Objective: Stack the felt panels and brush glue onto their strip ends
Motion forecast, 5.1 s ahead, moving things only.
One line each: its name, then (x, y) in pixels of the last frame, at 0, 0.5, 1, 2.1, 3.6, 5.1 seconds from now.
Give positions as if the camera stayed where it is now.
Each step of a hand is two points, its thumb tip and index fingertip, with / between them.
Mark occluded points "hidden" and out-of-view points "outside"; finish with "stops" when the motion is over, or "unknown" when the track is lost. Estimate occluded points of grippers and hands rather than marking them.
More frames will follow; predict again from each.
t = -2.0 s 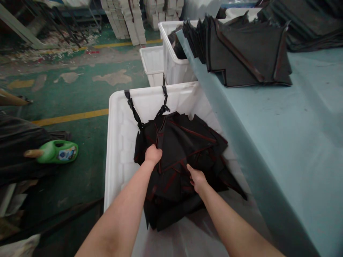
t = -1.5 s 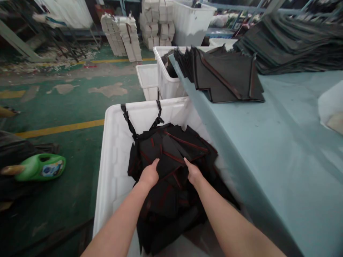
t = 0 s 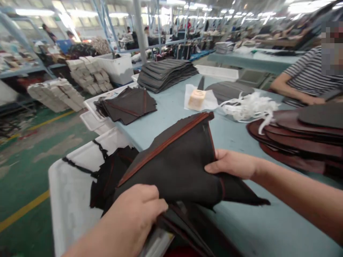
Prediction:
black felt panels with brown strips: (177, 168) (228, 172) (262, 161) (259, 158) (250, 158) (306, 205)
left hand: (151, 208)/(168, 212) (232, 140)/(227, 143) (263, 130)/(253, 133) (304, 117)/(286, 119) (229, 119)/(222, 120) (275, 167)/(272, 165)
right hand: (208, 173)/(198, 167) (247, 182)/(244, 169) (222, 176)/(218, 161) (264, 195)/(269, 178) (312, 185)/(288, 176) outside

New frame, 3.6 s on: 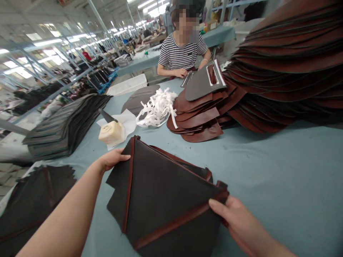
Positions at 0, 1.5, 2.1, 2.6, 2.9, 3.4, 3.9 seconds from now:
black felt panels with brown strips: (166, 196) (221, 225) (220, 214) (217, 207) (214, 206) (210, 204) (203, 197)
left hand: (135, 157)/(137, 154) (169, 225)/(172, 209) (153, 177)/(155, 170) (160, 168)/(162, 168) (150, 166)/(151, 164) (163, 180)/(158, 179) (164, 183)/(161, 180)
right hand: (209, 199)/(199, 190) (257, 179)/(249, 174) (251, 177)/(248, 176) (253, 176)/(247, 171) (241, 175)/(239, 169) (244, 174)/(240, 169) (241, 167)/(237, 169)

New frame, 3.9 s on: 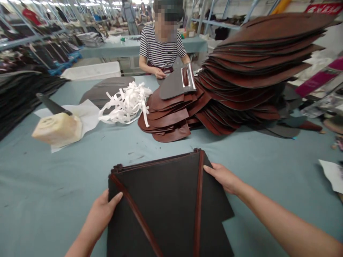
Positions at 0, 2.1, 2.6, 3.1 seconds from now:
black felt panels with brown strips: (166, 203) (172, 235) hidden hidden
left hand: (125, 193)/(123, 188) outside outside outside

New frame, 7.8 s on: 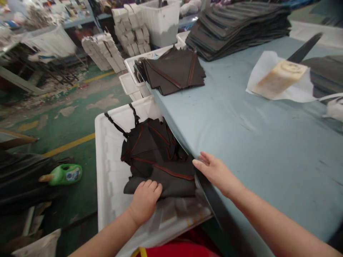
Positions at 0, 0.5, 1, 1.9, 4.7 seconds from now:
black felt panel with brown strips: (163, 180) (147, 218) (254, 189) (313, 199) hidden
left hand: (155, 193)/(161, 187) (152, 226)/(164, 211) (297, 256)/outside (247, 142)/(248, 126) (153, 151)/(152, 144)
right hand: (190, 161)/(196, 152) (187, 163)/(187, 164) (222, 159)/(203, 162) (338, 209)/(337, 206) unknown

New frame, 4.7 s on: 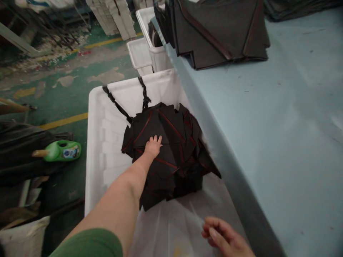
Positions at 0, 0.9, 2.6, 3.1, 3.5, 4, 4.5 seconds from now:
black felt panels with brown strips: (155, 139) (153, 142) (154, 154) (151, 177) hidden outside outside
left hand: (162, 144)/(161, 136) (138, 125)/(141, 125) (147, 140)/(144, 143) unknown

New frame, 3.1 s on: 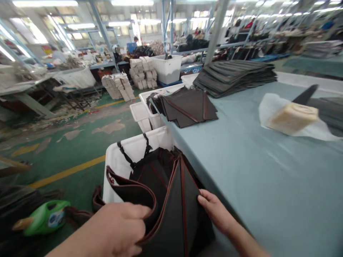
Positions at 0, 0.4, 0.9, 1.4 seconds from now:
black felt panels with brown strips: (169, 211) hidden outside (319, 249)
right hand: (200, 198)/(194, 198) outside/(300, 236) outside outside

